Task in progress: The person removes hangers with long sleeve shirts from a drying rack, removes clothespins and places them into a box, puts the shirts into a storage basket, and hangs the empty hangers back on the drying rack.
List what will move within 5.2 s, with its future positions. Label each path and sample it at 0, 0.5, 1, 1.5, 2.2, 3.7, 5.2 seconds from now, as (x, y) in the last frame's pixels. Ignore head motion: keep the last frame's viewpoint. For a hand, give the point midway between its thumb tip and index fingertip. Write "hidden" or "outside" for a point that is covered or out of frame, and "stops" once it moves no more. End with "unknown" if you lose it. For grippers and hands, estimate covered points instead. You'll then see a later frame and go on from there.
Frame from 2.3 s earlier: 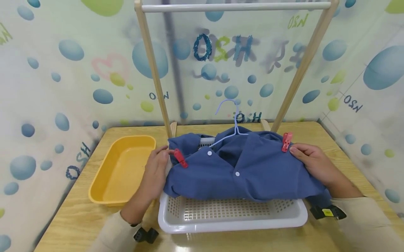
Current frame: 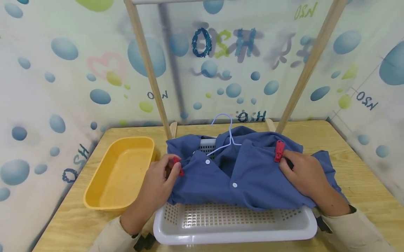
left hand: (177, 163) (177, 164) (177, 164) (176, 164) (176, 164) (172, 163) (169, 162)

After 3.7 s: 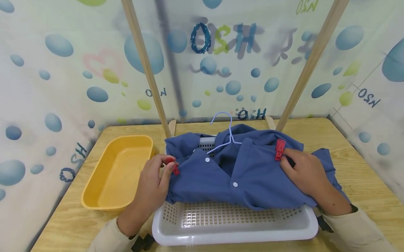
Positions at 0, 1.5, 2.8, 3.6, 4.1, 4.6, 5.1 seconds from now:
red clothespin: (173, 165) (169, 164) (169, 161) (169, 156) (174, 158) (135, 154) (133, 175)
left hand: (171, 163) (167, 161) (165, 159) (169, 158) (171, 160) (137, 155) (132, 177)

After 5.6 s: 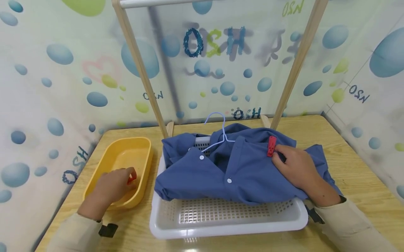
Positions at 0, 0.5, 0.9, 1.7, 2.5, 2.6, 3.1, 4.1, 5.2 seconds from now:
light blue hanger: (224, 138) (224, 138) (224, 138) (222, 142) (217, 124) (217, 123) (218, 125) (218, 129) (218, 129)
left hand: (132, 183) (133, 178) (141, 164) (211, 138) (258, 143) (259, 143) stops

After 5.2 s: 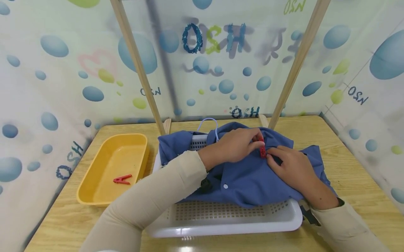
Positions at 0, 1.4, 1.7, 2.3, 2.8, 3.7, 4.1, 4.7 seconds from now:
light blue hanger: (216, 128) (216, 128) (216, 128) (217, 127) (217, 132) (218, 142) stops
red clothespin: (262, 146) (260, 143) (261, 144) (259, 136) (240, 128) (175, 133) (153, 137) (123, 147)
left hand: (260, 144) (257, 138) (257, 139) (258, 143) (239, 132) (174, 138) (151, 141) (122, 151)

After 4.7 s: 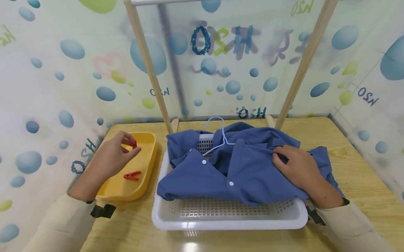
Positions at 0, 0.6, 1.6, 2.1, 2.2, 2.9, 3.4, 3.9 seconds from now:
red clothespin: (134, 144) (124, 163) (129, 167) (129, 167) (130, 169) (127, 171) (125, 174) (125, 174)
left hand: (132, 148) (125, 167) (131, 172) (131, 172) (131, 172) (147, 157) (176, 160) (186, 162)

